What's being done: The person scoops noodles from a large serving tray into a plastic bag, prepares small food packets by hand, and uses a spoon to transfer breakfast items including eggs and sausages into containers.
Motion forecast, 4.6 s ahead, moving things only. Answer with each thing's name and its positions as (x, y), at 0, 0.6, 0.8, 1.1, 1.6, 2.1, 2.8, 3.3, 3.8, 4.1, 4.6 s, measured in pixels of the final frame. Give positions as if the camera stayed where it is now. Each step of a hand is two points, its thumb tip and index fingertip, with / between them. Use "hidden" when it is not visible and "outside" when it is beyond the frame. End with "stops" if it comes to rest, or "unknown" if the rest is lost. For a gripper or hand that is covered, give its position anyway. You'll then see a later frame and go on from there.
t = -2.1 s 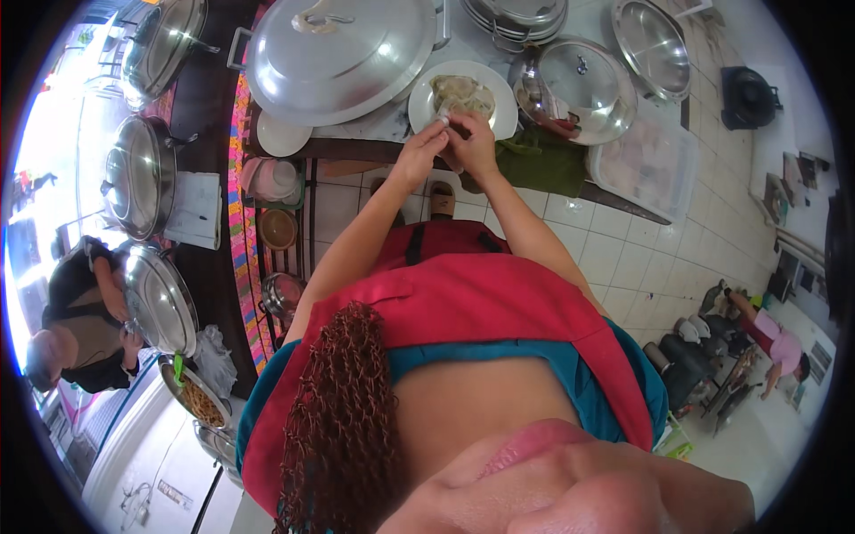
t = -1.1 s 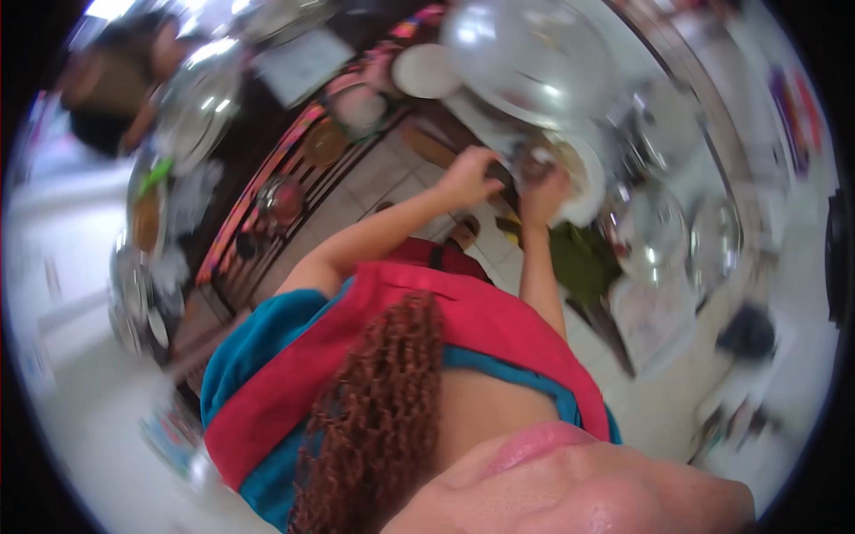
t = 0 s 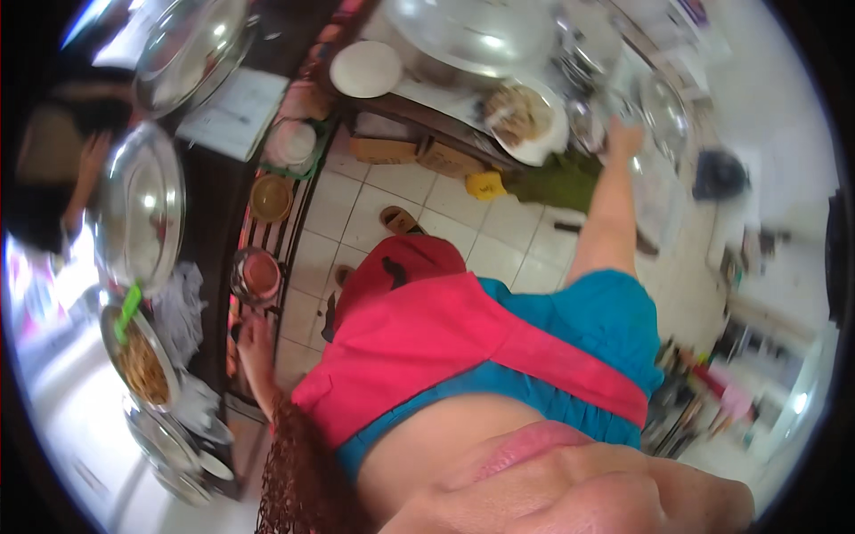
domed steel lid with glass center: (608, 123) (650, 124) (649, 77) (122, 186) (143, 359) stops
green plastic pasta server: (128, 311) (128, 311) (129, 318) (125, 380) (194, 500) (175, 448) (198, 243) (226, 291) (210, 284) (207, 287) (180, 265)
crumpled translucent plastic bag: (179, 310) (179, 310) (179, 310) (179, 310) (179, 310) (179, 310) (182, 328) (189, 344) (188, 328) (177, 313) (167, 300)
left hand: (256, 324)/(261, 321) (160, 323)/(135, 320) (143, 309)/(118, 295) (137, 385)/(118, 387) (215, 514)/(209, 516) (203, 455)/(192, 470) (191, 283)/(184, 293) (184, 332)/(190, 321) (216, 330)/(218, 327) (230, 313)/(225, 302) (270, 514)/(267, 516)
right hand: (608, 108)/(636, 117) (671, 97)/(679, 104) (702, 70)/(715, 81) (96, 178)/(103, 145) (118, 381)/(113, 366) (121, 384)/(124, 362) (217, 281)/(217, 280) (240, 289)/(237, 282) (200, 292)/(204, 307) (188, 303)/(199, 306) (186, 288)/(173, 271)

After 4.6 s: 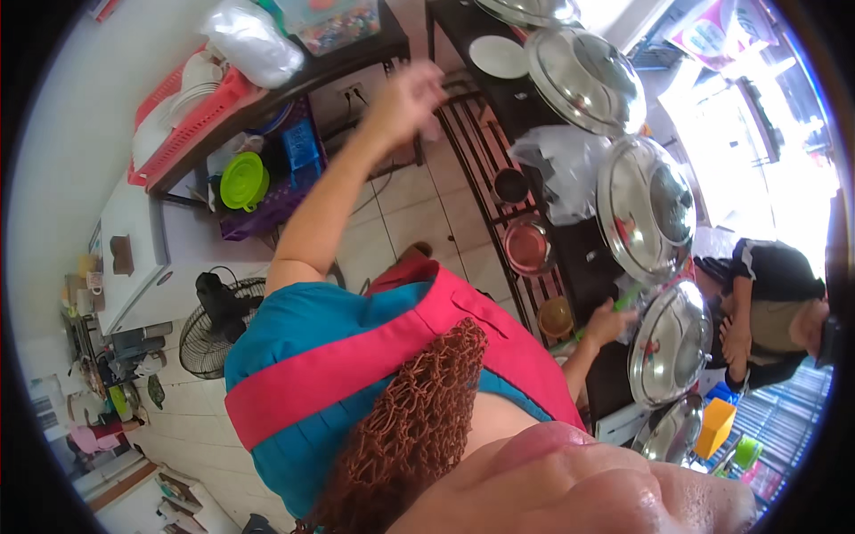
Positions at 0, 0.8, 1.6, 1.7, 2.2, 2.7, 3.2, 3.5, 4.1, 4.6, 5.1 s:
green plastic pasta server: (623, 302) hidden (603, 307) stops
crumpled translucent plastic bag: (631, 296) hidden (618, 317) stops
small clear plastic bag: hidden hidden (563, 271) (551, 248) (446, 237) (425, 222) (426, 250) (427, 248) (426, 255) (426, 256) (431, 246)
left hand: (432, 95)/(432, 81) outside (523, 274)/(539, 263) (513, 243)/(519, 242) (417, 212)/(433, 221) (397, 211)/(400, 210) (412, 268)/(413, 265) (419, 265)/(416, 262) (416, 270)/(413, 269) (416, 271)/(413, 270) (410, 263)/(408, 260)
right hand: (614, 299)/(629, 309) (616, 297)/(630, 298) (615, 260)/(608, 253) (611, 256)/(621, 258) (473, 238)/(478, 240) (451, 218)/(446, 217) (503, 198)/(510, 204) (518, 199)/(523, 204) (519, 215)/(520, 217) (520, 216)/(522, 218) (524, 236)/(527, 239)

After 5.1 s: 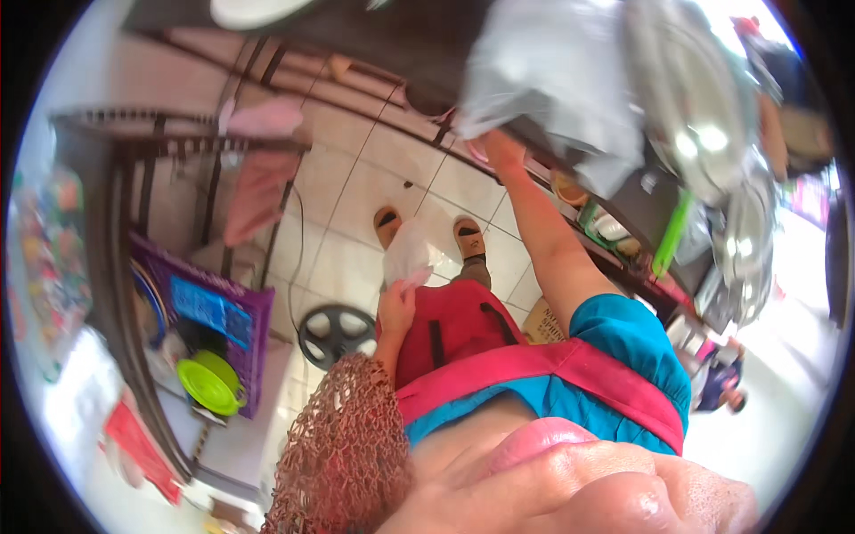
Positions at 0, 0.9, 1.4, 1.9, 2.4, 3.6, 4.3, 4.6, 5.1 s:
small clear plastic bag: (415, 250) (678, 355) (734, 322) (794, 276) (755, 338) (761, 330) (767, 320) (760, 317) (780, 283)
metal serving spoon: hidden (659, 350) (699, 341) (760, 329) hidden hidden hidden (766, 324) (765, 289)
domed steel lid with glass center: (758, 296) (758, 296) (758, 296) (758, 296) (747, 279) (679, 349) (718, 353) stops
left hand: (416, 290)/(409, 287) (689, 346)/(684, 340) (750, 309)/(741, 308) (803, 273)/(801, 262) (790, 319)/(780, 316) (786, 316)/(776, 309) (785, 313)/(778, 314) (763, 313)/(761, 304) (787, 276)/(783, 274)
right hand: (494, 139)/(498, 138) (647, 367)/(648, 359) (687, 350)/(686, 348) (761, 322)/(757, 320) (767, 281)/(765, 284) (683, 362)/(681, 362) (762, 327)/(761, 325) (761, 326)/(759, 327) (762, 298)/(760, 297)

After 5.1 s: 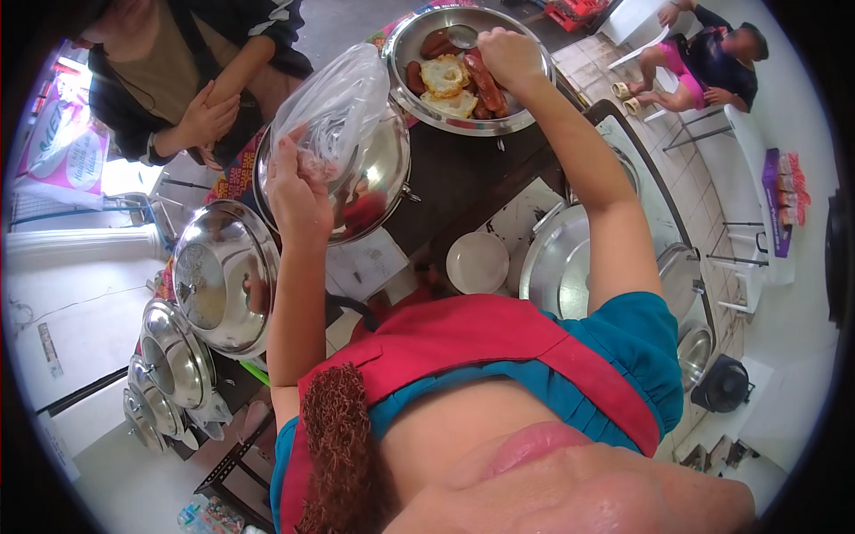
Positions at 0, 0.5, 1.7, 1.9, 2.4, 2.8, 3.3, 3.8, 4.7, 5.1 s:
small clear plastic bag: (334, 113) (325, 136) (321, 142) (318, 145) (332, 152) (327, 152) (329, 157) (331, 158) (340, 159) (331, 169)
metal serving spoon: (469, 39) (452, 38) (460, 42) (464, 54) (469, 65) (471, 70) (481, 82) (481, 87) (460, 45) (464, 51)
left hand: (280, 141)/(302, 128) (282, 167)/(301, 152) (276, 175)/(295, 162) (276, 178)/(294, 166) (284, 180)/(303, 170) (278, 184)/(297, 173) (286, 186)/(303, 176) (289, 189)/(304, 181) (298, 192)/(309, 183) (292, 199)/(303, 193)
right hand: (487, 46)/(490, 46) (459, 45)/(469, 41) (478, 50)/(482, 50) (491, 42)/(492, 44) (490, 54)/(489, 54) (495, 58)/(484, 59) (509, 71)/(500, 70) (500, 76)/(490, 79) (472, 39)/(474, 38) (473, 38)/(469, 34)

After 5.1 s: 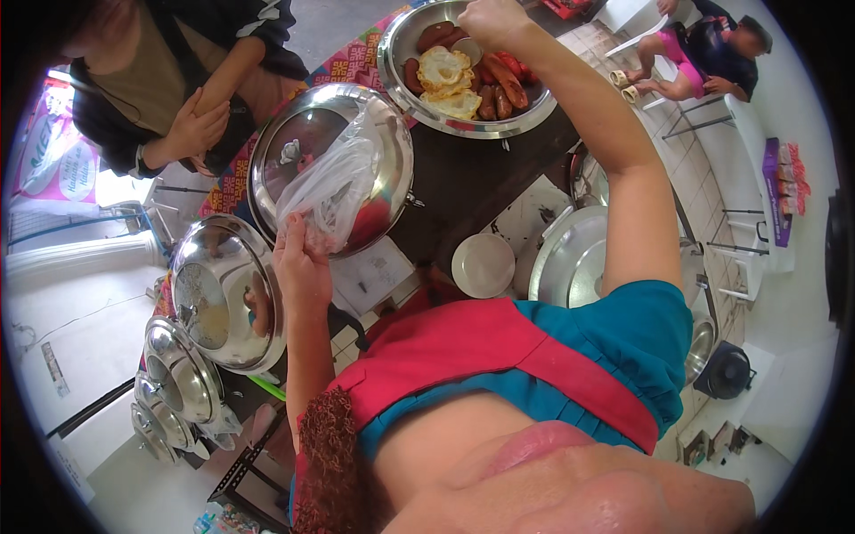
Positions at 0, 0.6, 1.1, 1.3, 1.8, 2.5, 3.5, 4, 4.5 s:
small clear plastic bag: (331, 180) (321, 186) (318, 188) (314, 196) (341, 162) (421, 76) (409, 71) (415, 61) (396, 75)
metal serving spoon: (468, 47) (484, 76) (474, 70) (473, 76) (463, 81) (518, 15) (430, 54) hidden hidden
fried egg: (444, 69) (444, 69) (444, 68) (443, 66) (443, 63) (483, 7) (426, 74) (423, 78) (407, 79)
left hand: (291, 215)/(302, 208) (284, 223)/(293, 213) (280, 226)/(292, 213) (278, 231)/(291, 219) (280, 179)/(298, 175) (414, 48)/(404, 76) (417, 40)/(434, 28) (387, 21)/(415, 22) (378, 38)/(393, 28)
right hand: (476, 33)/(473, 28) (487, 51)/(481, 42) (492, 58)/(492, 55) (489, 64)/(492, 64) (469, 84)/(468, 77) (532, 25)/(523, 16) (448, 59)/(449, 58) (422, 68)/(424, 62) (439, 123)/(444, 110)

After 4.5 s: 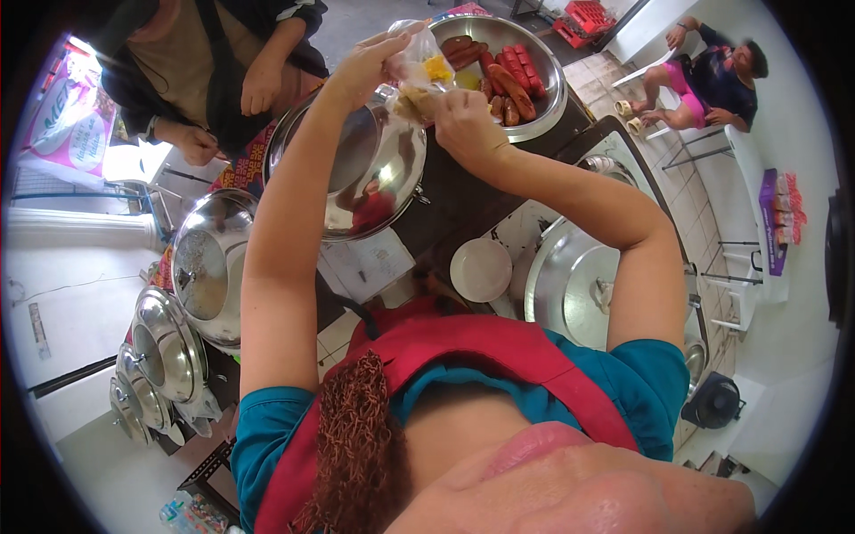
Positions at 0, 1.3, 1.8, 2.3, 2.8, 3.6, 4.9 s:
small clear plastic bag: (421, 73) (431, 79) (438, 88) (444, 87) (425, 61) (472, 177) (477, 199)
metal serving spoon: hidden (460, 58) (470, 68) (484, 77) (491, 50) (488, 104) hidden
fried egg: (429, 80) (435, 84) (438, 95) (442, 84) (431, 87) (473, 178) (474, 194)
left hand: (409, 38)/(422, 32) (412, 40)/(434, 33) (418, 65)/(433, 53) (413, 64)/(439, 59) (383, 5)/(404, 2) (426, 158)/(448, 143) (459, 181)/(452, 175)
right hand: (454, 121)/(460, 111) (487, 70)/(483, 63) (490, 83)/(491, 77) (513, 101)/(514, 89) (537, 83)/(524, 69) (525, 113)/(524, 106) (506, 189)/(505, 188)

